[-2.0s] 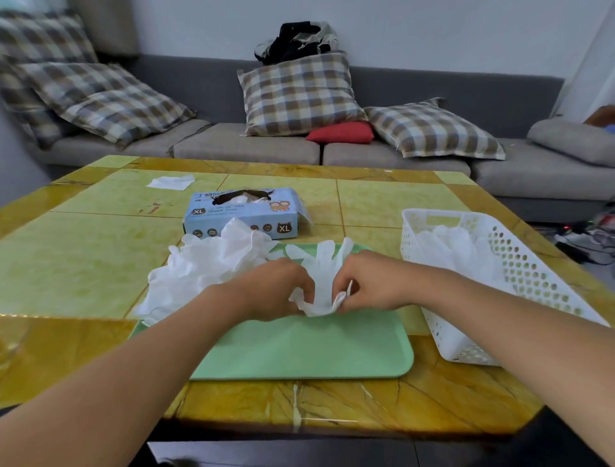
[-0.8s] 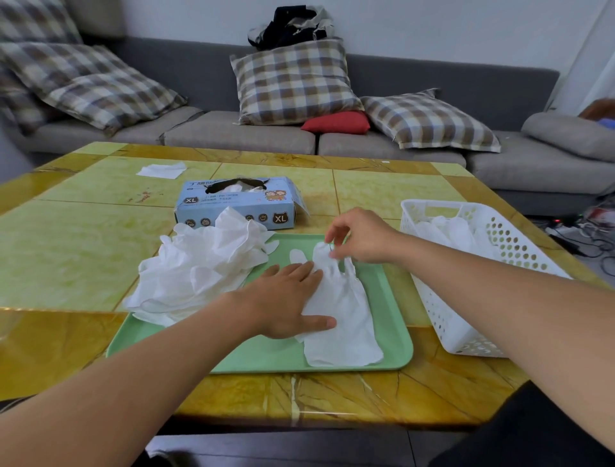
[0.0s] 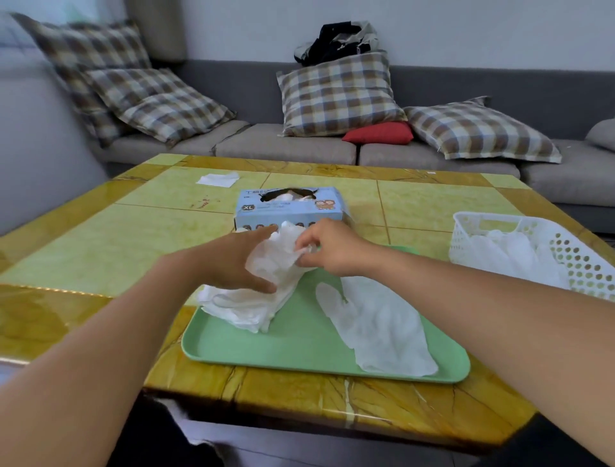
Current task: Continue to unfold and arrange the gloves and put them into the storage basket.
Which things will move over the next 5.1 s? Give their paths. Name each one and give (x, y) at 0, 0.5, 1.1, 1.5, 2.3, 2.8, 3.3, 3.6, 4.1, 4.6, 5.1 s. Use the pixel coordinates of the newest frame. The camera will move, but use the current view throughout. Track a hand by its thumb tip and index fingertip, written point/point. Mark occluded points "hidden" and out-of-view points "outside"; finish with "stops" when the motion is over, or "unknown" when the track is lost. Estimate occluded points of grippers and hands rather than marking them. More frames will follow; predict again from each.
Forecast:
white disposable glove: (377, 323) (377, 323) (377, 323) (370, 323) (370, 323) (370, 321) (371, 318) (370, 321) (349, 306) (372, 312) (372, 315)
white disposable glove: (281, 250) (362, 238) (401, 236) (406, 242) (398, 229) (404, 230) (410, 228) (408, 231) (408, 229) (402, 226) (380, 219)
left hand: (278, 289)/(275, 225) (360, 256)/(353, 218) (352, 330)/(345, 272) (328, 294)/(332, 282) (338, 304)/(332, 294) (339, 298)/(332, 296) (348, 291)/(333, 289) (343, 305)/(334, 297) (310, 254)/(310, 250) (364, 338)/(347, 304) (412, 270)/(383, 232)
right hand: (294, 263)/(291, 250) (370, 204)/(358, 222) (415, 174)/(395, 189) (413, 177)/(389, 193) (404, 193)/(395, 183) (412, 189)/(401, 181) (414, 187)/(405, 180) (414, 188)/(404, 181) (414, 186)/(405, 179) (416, 175)/(404, 175) (390, 202)/(384, 194)

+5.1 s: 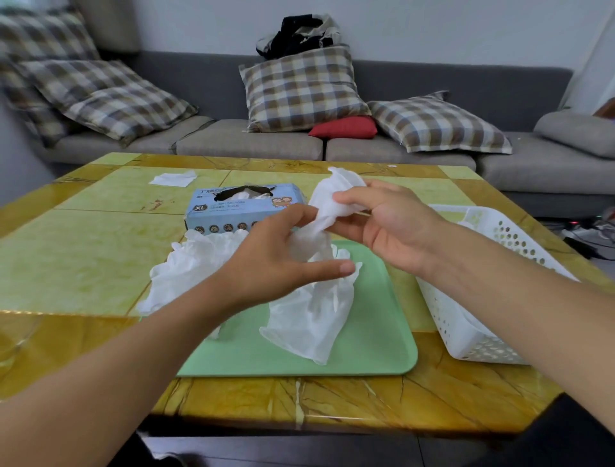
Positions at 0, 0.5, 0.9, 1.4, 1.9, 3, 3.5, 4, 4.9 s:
white disposable glove: (309, 313) (309, 313) (309, 313) (317, 305) (328, 338) (328, 338) (328, 338) (333, 359) (315, 264)
white disposable glove: (325, 217) (317, 245) (325, 228) (365, 218) (346, 200) (326, 275) (329, 304) (331, 317) (320, 251)
left hand: (352, 267)/(329, 230) (303, 203)/(326, 215) (281, 217)/(279, 217) (300, 346)/(298, 340) (328, 223)/(307, 206) (308, 309)/(313, 305) (312, 342)/(318, 339) (312, 379)/(321, 360) (309, 175)/(313, 205)
right hand: (335, 199)/(332, 190) (322, 208)/(307, 238) (345, 193)/(328, 189) (370, 166)/(357, 172) (355, 157)/(331, 162) (352, 311)/(350, 300) (357, 348)/(352, 338) (378, 389)/(346, 355) (327, 208)/(313, 209)

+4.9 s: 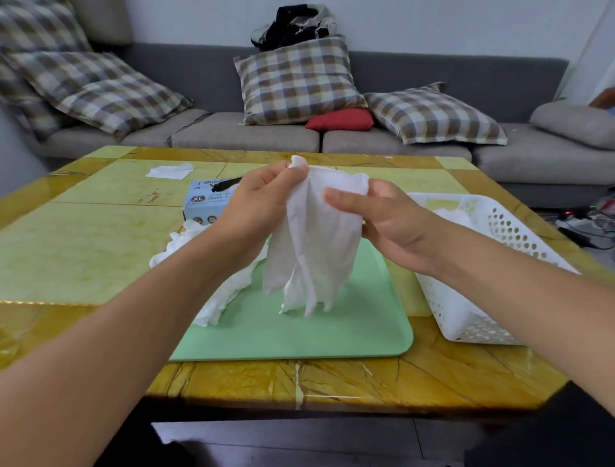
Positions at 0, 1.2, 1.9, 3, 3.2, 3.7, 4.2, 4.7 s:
white disposable glove: (312, 246) (551, 178) (550, 235) hidden hidden hidden hidden hidden
white disposable glove: (317, 236) (531, 168) (502, 233) (458, 279) (459, 257) stops
white disposable glove: hidden hidden hidden hidden hidden (210, 266) (246, 270) (305, 244)
left hand: (306, 162)/(310, 191) (549, 69)/(545, 79) (494, 273)/(487, 261) (447, 266)/(439, 255) (434, 240)/(433, 243) (193, 260)/(201, 245) (214, 288)/(220, 246) (285, 286)/(291, 224)
right hand: (324, 193)/(310, 195) (546, 92)/(508, 99) (512, 264)/(516, 259) (469, 313)/(431, 244) (450, 252)/(440, 222) (206, 277)/(195, 253) (273, 289)/(268, 285) (315, 210)/(292, 217)

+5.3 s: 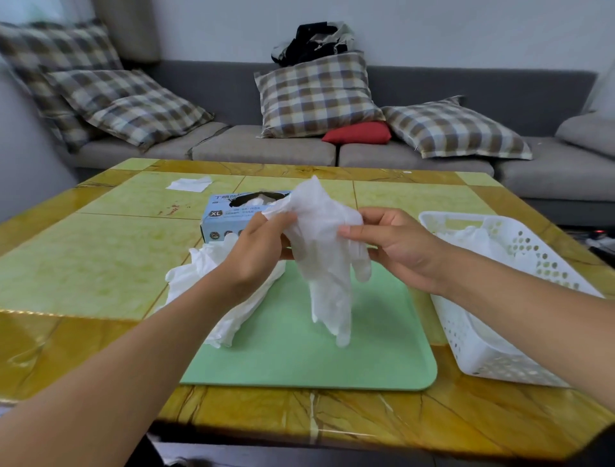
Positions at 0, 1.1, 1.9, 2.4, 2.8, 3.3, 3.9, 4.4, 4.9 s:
white disposable glove: (322, 250) (336, 274) (331, 242) (333, 293) (333, 338) stops
white disposable glove: hidden hidden hidden hidden hidden (214, 278) (229, 282) (314, 259) (312, 243)
left hand: (289, 214)/(308, 229) (331, 236)/(343, 226) (319, 204)/(321, 199) (303, 322)/(315, 319) (315, 332)/(316, 329) (201, 257)/(214, 240) (206, 310)/(230, 249) (283, 285)/(291, 247) (300, 210)/(298, 222)
right hand: (341, 233)/(332, 229) (334, 224)/(335, 200) (351, 201)/(339, 202) (357, 323)/(351, 325) (339, 331)/(332, 315) (216, 290)/(213, 265) (256, 306)/(255, 306) (332, 204)/(314, 211) (340, 216)/(332, 241)

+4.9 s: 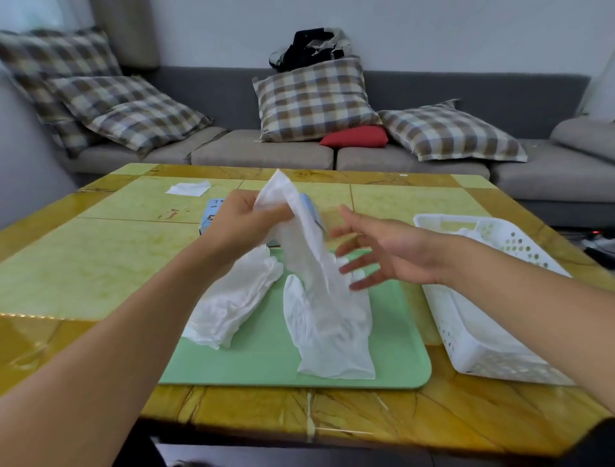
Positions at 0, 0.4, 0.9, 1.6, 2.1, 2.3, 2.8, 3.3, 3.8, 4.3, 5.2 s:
white disposable glove: (332, 337) (332, 337) (332, 337) (332, 337) (332, 337) (332, 337) (333, 324) (334, 313) (319, 264) (392, 237) (558, 127)
white disposable glove: (307, 246) (334, 237) (324, 261) (316, 305) (323, 252) (322, 275) (331, 304) (333, 298) (321, 253) (390, 228) (549, 122)
left hand: (296, 213)/(294, 225) (328, 216)/(319, 209) (311, 218)/(309, 212) (320, 258)/(317, 266) (318, 256)/(321, 251) (314, 303)/(317, 298) (328, 370)/(327, 351) (338, 379)/(326, 342) (322, 210)/(326, 206) (398, 166)/(405, 169) (558, 54)/(534, 76)
right hand: (334, 219)/(327, 243) (321, 226)/(310, 212) (335, 211)/(315, 222) (327, 259)/(318, 263) (331, 257)/(333, 258) (342, 305)/(339, 304) (353, 372)/(351, 350) (350, 356)/(357, 350) (355, 203)/(316, 228) (426, 193)/(397, 203) (607, 50)/(579, 55)

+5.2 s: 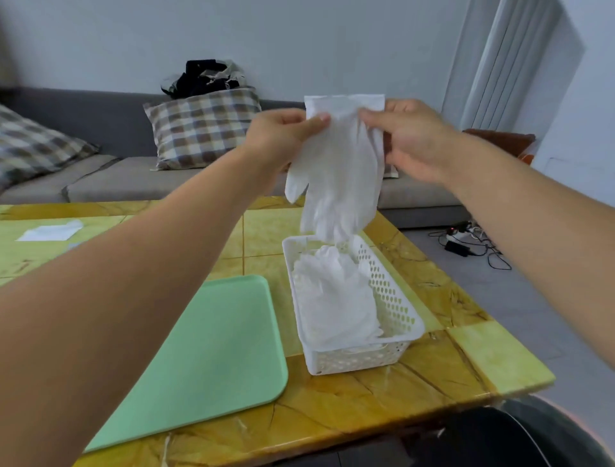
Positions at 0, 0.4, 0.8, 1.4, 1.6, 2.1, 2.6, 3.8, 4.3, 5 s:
white disposable glove: (338, 171) (332, 275) hidden hidden hidden hidden hidden hidden hidden hidden
white disposable glove: (340, 166) (331, 266) (345, 303) (333, 309) (314, 301) stops
white disposable glove: hidden hidden hidden hidden hidden (72, 341) (77, 348) (168, 339) (181, 269) (212, 346)
left hand: (327, 120)/(322, 133) (324, 301)/(322, 294) (336, 292)/(338, 311) (323, 310)/(324, 291) (297, 276)/(302, 276) (19, 337)/(37, 308) (69, 324)/(70, 311) (154, 287)/(168, 292) (162, 266)/(170, 259) (189, 389)/(199, 342)
right hand: (359, 117)/(346, 119) (362, 296)/(353, 296) (358, 284)/(356, 298) (336, 338)/(313, 279) (318, 297)/(306, 262) (43, 412)/(71, 382) (75, 394)/(79, 378) (179, 301)/(176, 301) (208, 275)/(200, 269) (215, 332)/(219, 302)

